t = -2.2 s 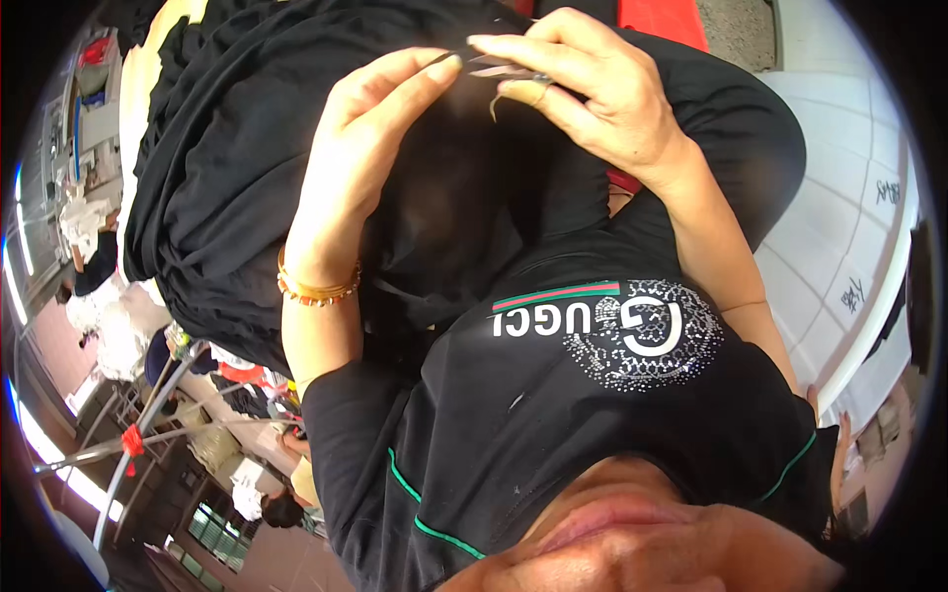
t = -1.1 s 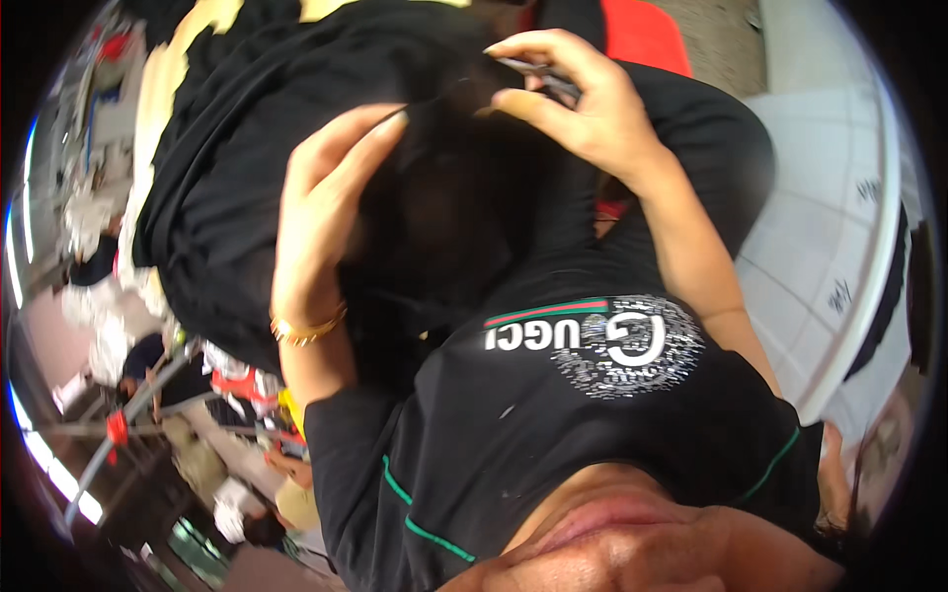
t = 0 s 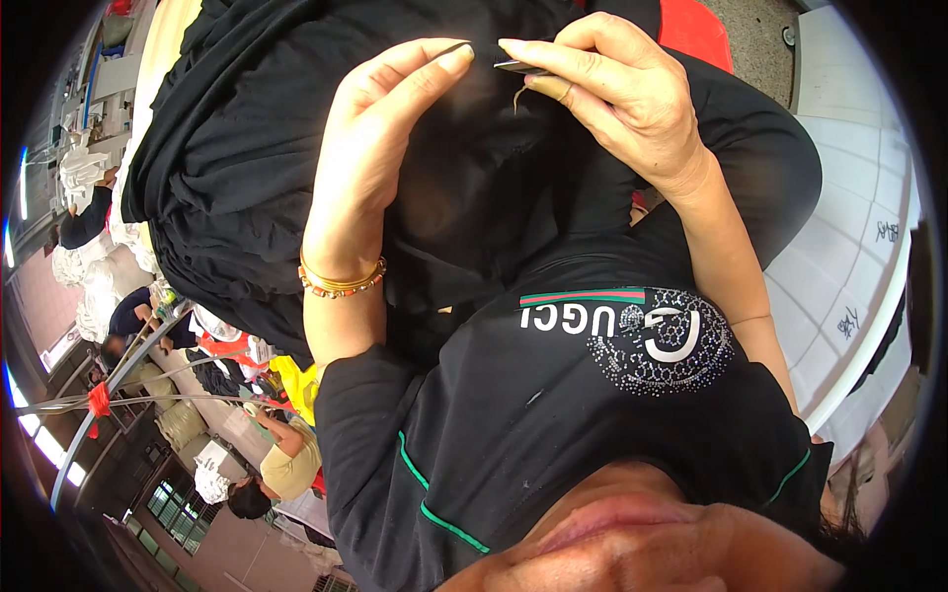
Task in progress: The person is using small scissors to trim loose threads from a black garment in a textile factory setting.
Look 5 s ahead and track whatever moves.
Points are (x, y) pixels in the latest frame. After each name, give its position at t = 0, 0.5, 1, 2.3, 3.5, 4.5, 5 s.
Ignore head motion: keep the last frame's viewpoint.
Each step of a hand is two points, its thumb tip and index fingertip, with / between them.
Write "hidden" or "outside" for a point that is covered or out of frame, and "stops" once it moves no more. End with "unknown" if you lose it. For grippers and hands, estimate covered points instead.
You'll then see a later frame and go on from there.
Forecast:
small metal thread snips: (530, 68) (622, 2) (453, 82) hidden (801, 88) (568, 47) (556, 50)
black garment: (459, 148) (481, 153) (420, 184) (358, 151) hidden hidden hidden
black garment: hidden hidden hidden hidden (543, 210) (470, 104) (473, 110)
left hand: (452, 63)/(474, 45) (394, 108)/(401, 76) (374, 114)/(386, 86) outside (463, 232)/(468, 110) (403, 30)/(430, 22) (404, 39)/(439, 30)
right hand: (535, 79)/(510, 35) (535, 24)/(542, 27) (441, 96)/(409, 43) (715, 16)/outside (767, 138)/(730, 110) (551, 56)/outside (547, 60)/(534, 18)

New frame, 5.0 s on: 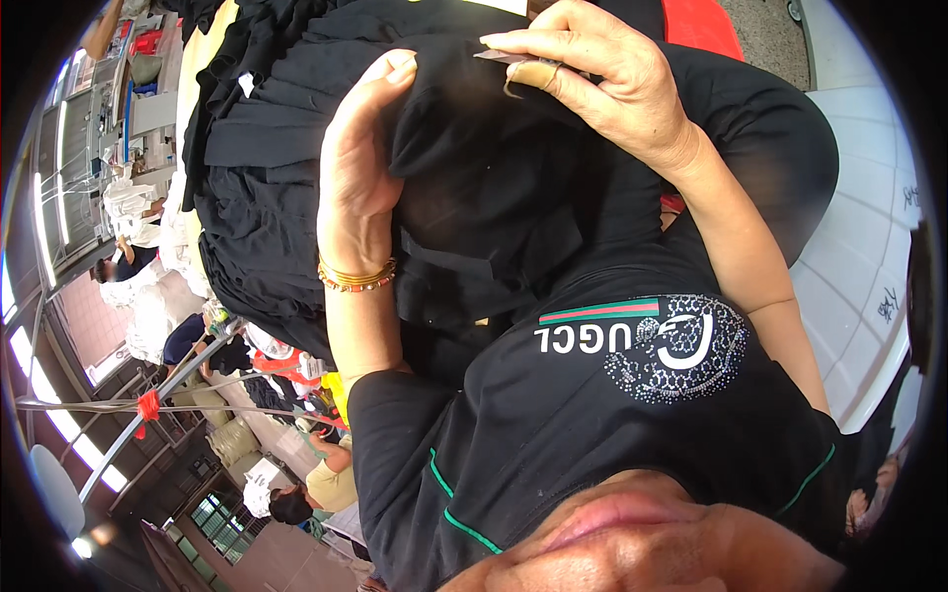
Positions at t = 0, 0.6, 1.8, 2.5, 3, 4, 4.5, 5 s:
small metal thread snips: (524, 59) (509, 94) (505, 96) (560, 29) (407, 106) (519, 61) (554, 52) (540, 242)
black garment: (467, 126) (460, 194) (458, 175) (447, 174) (404, 182) hidden hidden hidden
black garment: hidden hidden hidden hidden hidden (405, 239) (472, 198) (462, 190)
left hand: (396, 72)/(424, 58) (420, 122)/(432, 77) (424, 107)/(447, 94) (367, 132)/(372, 116) (351, 128)/(371, 104) unknown
right hand: (520, 70)/(496, 34) (510, 113)/(474, 55) (501, 115)/(469, 56) (502, 54)/(526, 45) (402, 121)/(362, 91) outside (537, 67)/(532, 45) (513, 291)/(520, 261)

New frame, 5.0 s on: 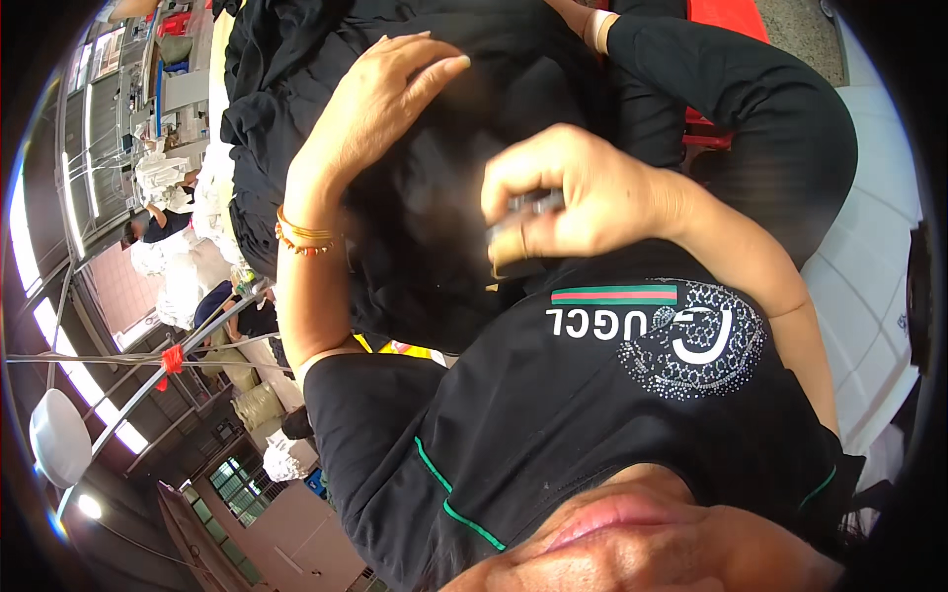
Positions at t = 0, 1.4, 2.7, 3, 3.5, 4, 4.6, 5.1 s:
small metal thread snips: (530, 207) hidden (562, 35) (556, 37) (610, 33) (526, 9) (496, 4) outside
black garment: (452, 155) (90, 153) (493, 122) (487, 130) (488, 148) (423, 147) (403, 152) (395, 131)
left hand: (456, 66)/(452, 51) (186, 49)/(186, 13) (489, 41)/(507, 24) (485, 42)/(504, 25) (486, 49)/(496, 34) (426, 49)/(445, 30) (434, 43)/(454, 23) (423, 31)/(418, 20)

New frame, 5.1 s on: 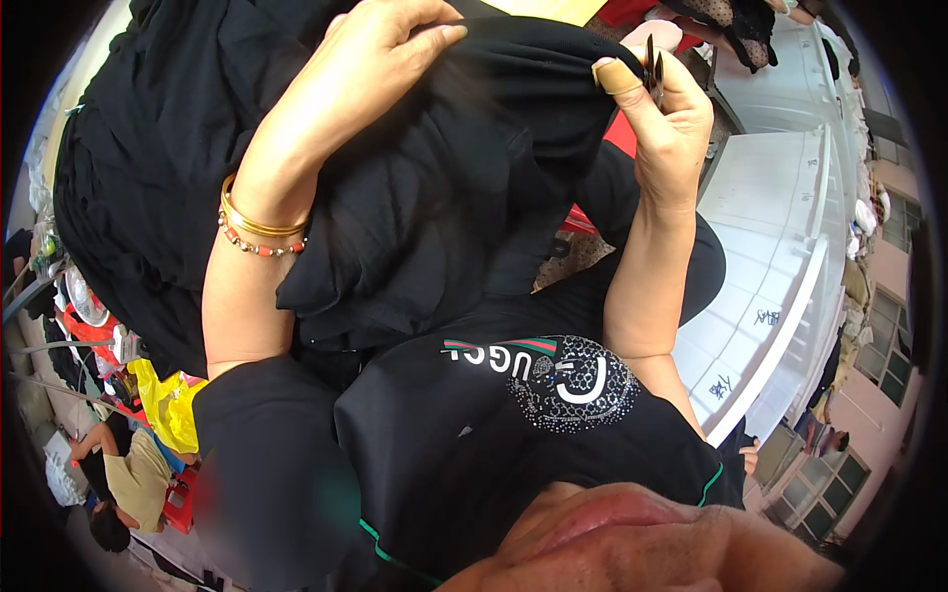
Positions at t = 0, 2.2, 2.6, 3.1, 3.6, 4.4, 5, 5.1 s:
small metal thread snips: (653, 71) hidden (531, 89) hidden hidden hidden (658, 151) (653, 147)
black garment: hidden (375, 169) (365, 159) (475, 194) (476, 174) (484, 128) (502, 147) (499, 146)
left hand: (449, 38)/(441, 21) (387, 5)/outside (151, 108)/(181, 29) (606, 189)/outside (425, 103)/(457, 53) outside (569, 53)/(589, 34) (542, 26)/(550, 24)
right hand: (594, 71)/(599, 59) (637, 78)/(632, 55) (522, 102)/(509, 78) (683, 100)/(650, 66) (671, 91)/(654, 75) (645, 122)/(640, 120) (673, 86)/(665, 80) (663, 88)/(648, 81)

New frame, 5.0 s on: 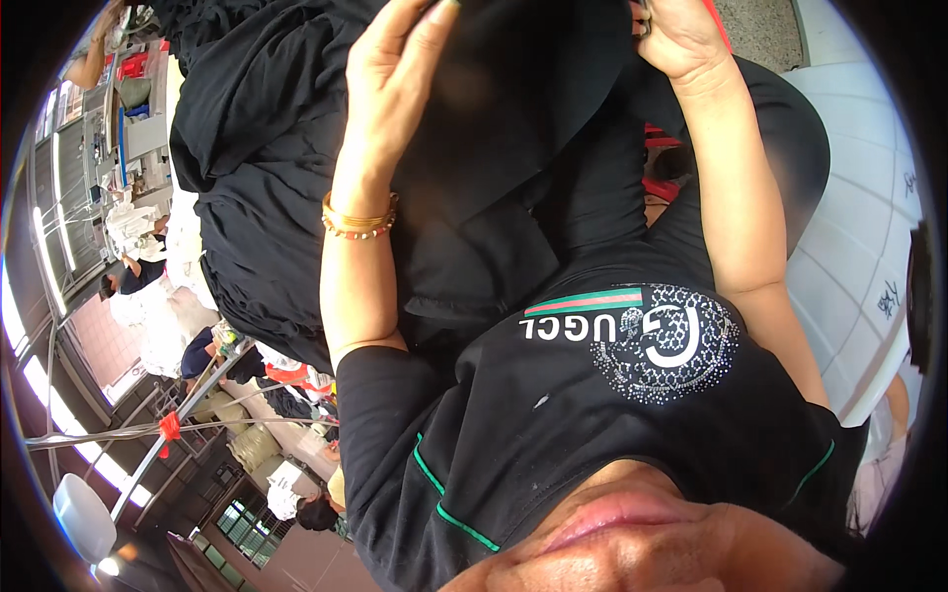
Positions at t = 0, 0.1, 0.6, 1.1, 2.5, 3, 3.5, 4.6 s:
small metal thread snips: (640, 18) (627, 19) (505, 10) (506, 8) (499, 10) (464, 19) outside hidden
black garment: (496, 118) (494, 119) (471, 120) (470, 118) (464, 131) (460, 134) (455, 124) (207, 95)
left hand: (448, 16)/outside (413, 16)/(426, 1) (424, 20)/(440, 4) (431, 25)/(448, 7) (399, 34)/(417, 16) (420, 30)/(436, 26) (397, 38)/(409, 31) unknown
right hand: outside outside (489, 21)/outside (500, 24)/outside (491, 26)/outside (464, 29)/(443, 1) outside outside

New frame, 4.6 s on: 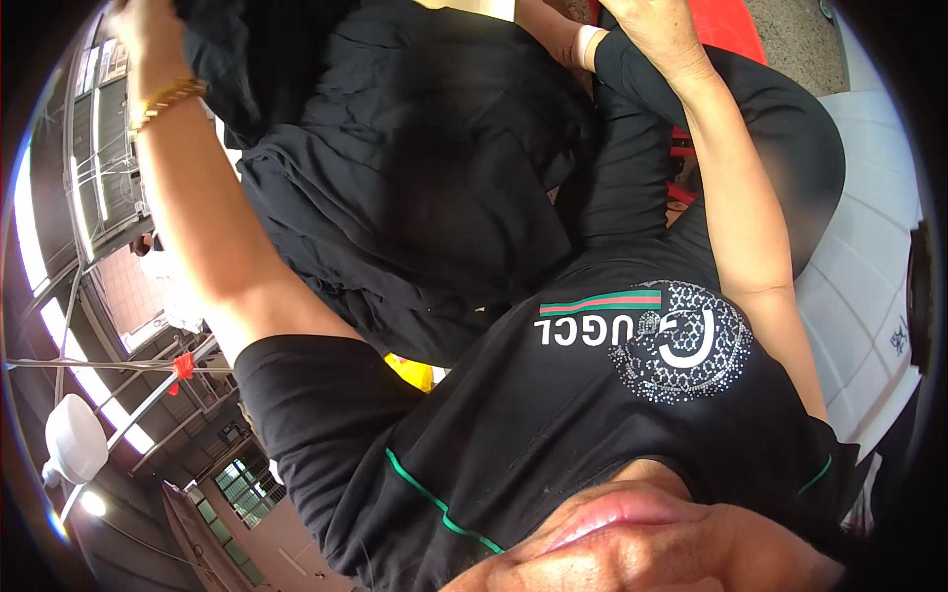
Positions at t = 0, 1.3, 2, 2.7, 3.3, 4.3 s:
small metal thread snips: hidden (541, 86) (547, 93) (553, 99) hidden (655, 36)
black garment: (437, 178) (442, 191) (486, 169) (473, 172) (474, 110) (509, 111)
right hand: outside (516, 113)/(515, 79) outside (540, 147)/(542, 98) (544, 19)/(550, 17) outside

